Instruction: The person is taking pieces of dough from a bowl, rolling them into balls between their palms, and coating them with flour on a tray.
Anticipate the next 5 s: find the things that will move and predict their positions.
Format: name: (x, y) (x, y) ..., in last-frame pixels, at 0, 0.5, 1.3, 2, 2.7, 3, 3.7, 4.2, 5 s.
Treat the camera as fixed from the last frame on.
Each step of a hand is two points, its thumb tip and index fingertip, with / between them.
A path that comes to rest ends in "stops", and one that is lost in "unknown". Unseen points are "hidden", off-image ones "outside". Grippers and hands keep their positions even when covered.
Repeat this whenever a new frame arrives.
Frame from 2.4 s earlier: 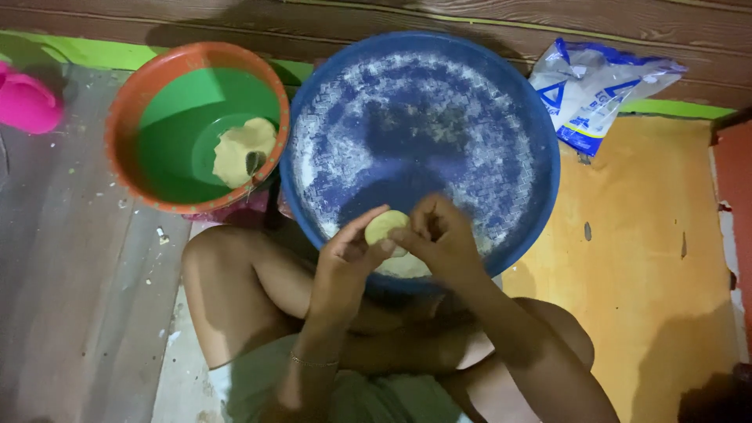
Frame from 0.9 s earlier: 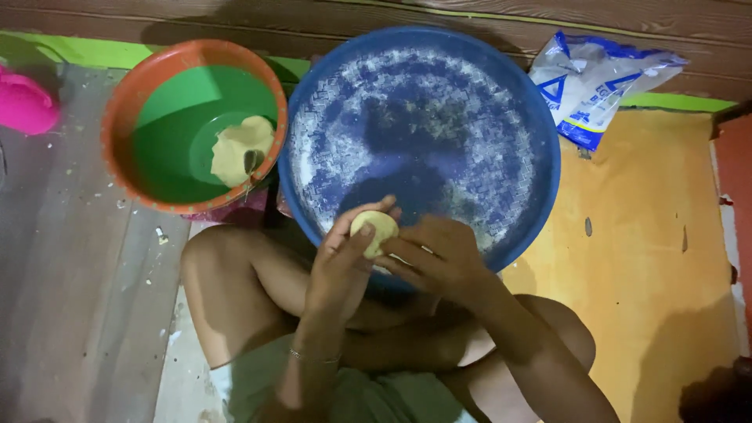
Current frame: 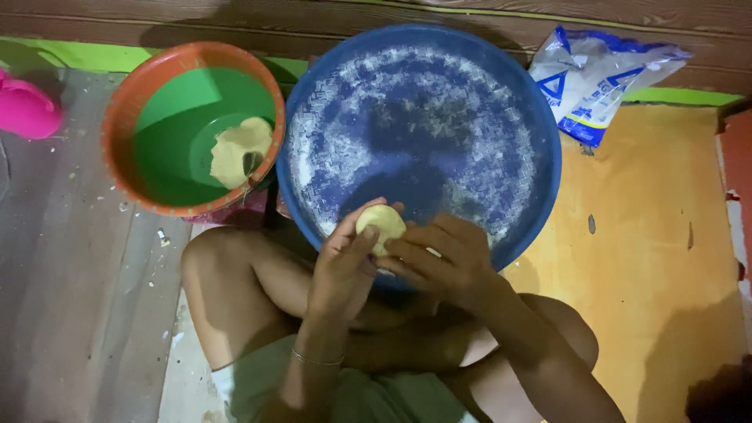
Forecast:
left hand: (371, 230)/(378, 199) (378, 236)/(383, 205) (377, 231)/(386, 208) (365, 230)/(371, 203) (386, 243)/(386, 206) (371, 233)/(361, 200) (391, 246)/(381, 202) (367, 231)/(375, 198) (360, 225)/(386, 199)
right hand: (385, 253)/(386, 245) (387, 245)/(410, 243) (394, 256)/(390, 248) (391, 251)/(390, 226) (392, 247)/(397, 238) (383, 257)/(384, 238) (393, 238)/(400, 230) (392, 239)/(401, 213) (400, 243)/(404, 221)

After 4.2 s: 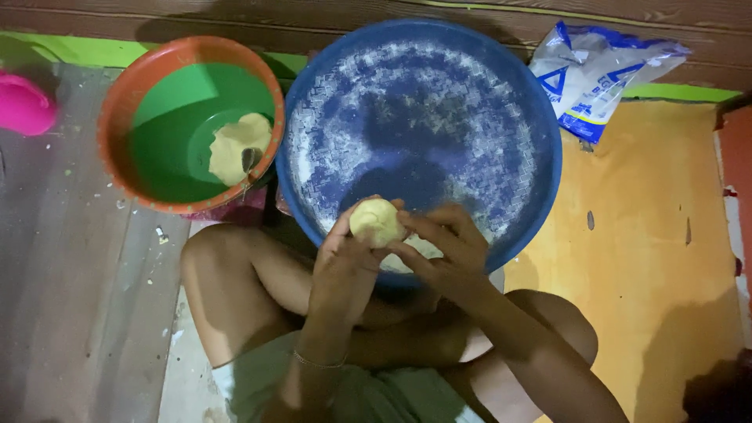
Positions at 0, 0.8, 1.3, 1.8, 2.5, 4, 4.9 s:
small pale yellow dough ball: (374, 222) (386, 225) (389, 225) (391, 230) (396, 228) (369, 232) (369, 233)
left hand: (368, 231)/(376, 198) (361, 225)/(387, 198) (359, 224)/(391, 201) (367, 228)/(394, 205) (376, 232)/(391, 201) (361, 229)/(369, 205) (380, 237)/(374, 207)
right hand: (393, 238)/(402, 213) (402, 243)/(405, 221) (404, 226)/(402, 214) (399, 235)/(397, 224) (399, 232)/(397, 221) (394, 238)/(400, 224) (390, 239)/(400, 223)

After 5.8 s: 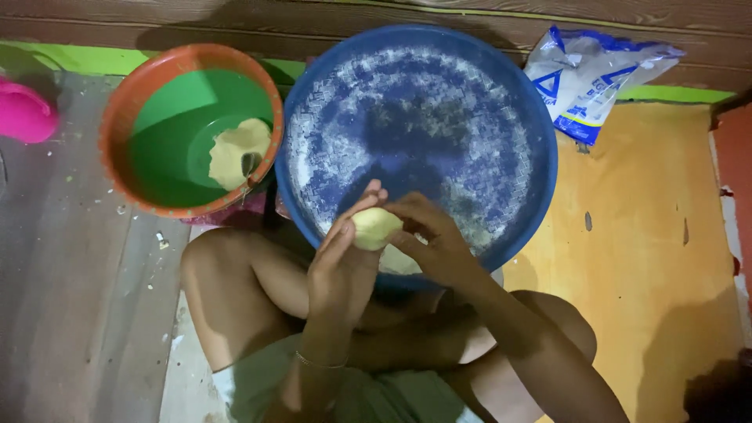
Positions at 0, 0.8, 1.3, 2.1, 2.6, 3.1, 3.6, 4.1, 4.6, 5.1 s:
left hand: (351, 220)/(375, 195) (323, 213)/(366, 188) (302, 206)/(340, 169) (329, 204)/(335, 184) (368, 200)/(366, 192) (371, 203)/(343, 203) (331, 190)/(394, 162) (329, 205)/(380, 180) (337, 211)/(394, 199) (340, 196)/(391, 161)
right hand: (392, 230)/(384, 208) (371, 253)/(367, 220) (327, 267)/(310, 234) (347, 234)/(320, 198) (347, 252)/(320, 213) (358, 250)/(331, 216) (340, 271)/(316, 224) (356, 248)/(328, 211) (338, 270)/(314, 211) (345, 259)/(317, 224)

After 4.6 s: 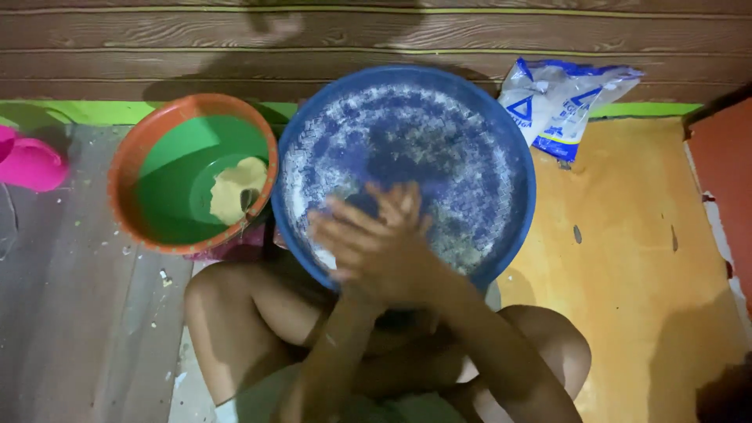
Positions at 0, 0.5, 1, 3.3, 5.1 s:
left hand: (333, 228)/(385, 212) (334, 213)/(380, 178) (326, 209)/(374, 183) (377, 194)/(371, 181) (298, 202)/(371, 184)
right hand: (333, 279)/(309, 226) (340, 270)/(312, 238) (350, 257)/(333, 218) (335, 276)/(314, 229) (348, 277)/(325, 232)

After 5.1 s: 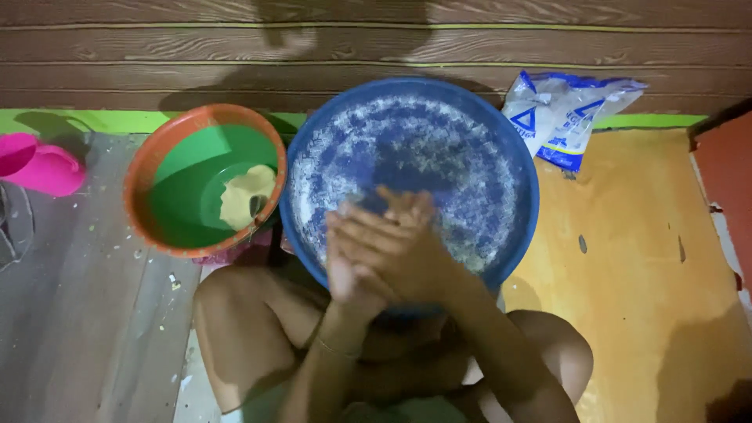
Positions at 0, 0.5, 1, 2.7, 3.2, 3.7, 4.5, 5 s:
left hand: (305, 208)/(376, 191) (364, 216)/(366, 195) (319, 223)/(390, 210) (374, 219)/(408, 208) (367, 219)/(348, 204) (349, 222)/(338, 207) (314, 208)/(395, 183) (341, 247)/(332, 226)
right hand: (353, 281)/(330, 237) (330, 278)/(310, 240) (337, 249)/(347, 216) (381, 274)/(346, 242) (354, 278)/(332, 243) (360, 277)/(325, 244) (353, 264)/(323, 233) (335, 229)/(391, 193)

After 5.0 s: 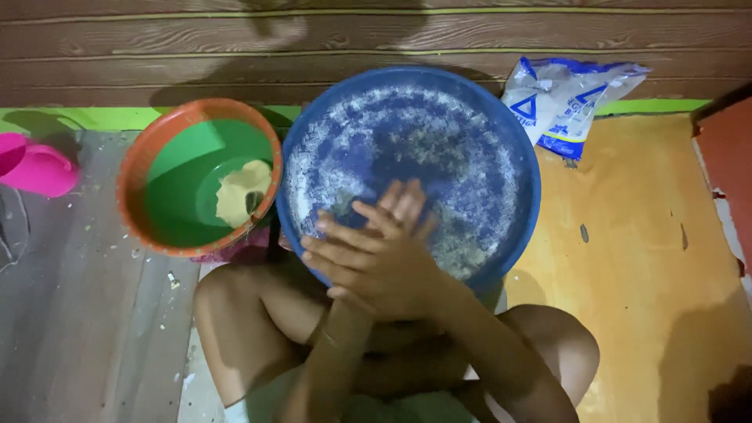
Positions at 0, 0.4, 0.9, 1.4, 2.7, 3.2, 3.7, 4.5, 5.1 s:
left hand: (338, 241)/(327, 220) (338, 214)/(368, 204) (347, 220)/(378, 199) (303, 240)/(358, 213) (317, 206)/(386, 178) (332, 210)/(391, 190) (328, 262)/(339, 209) (305, 211)/(375, 187) (299, 201)/(350, 161)
right hand: (330, 223)/(386, 186) (375, 254)/(359, 217) (348, 277)/(320, 239) (341, 284)/(318, 239) (347, 266)/(320, 235) (360, 256)/(344, 206) (391, 238)/(358, 196) (350, 264)/(325, 226) (426, 224)/(391, 183)

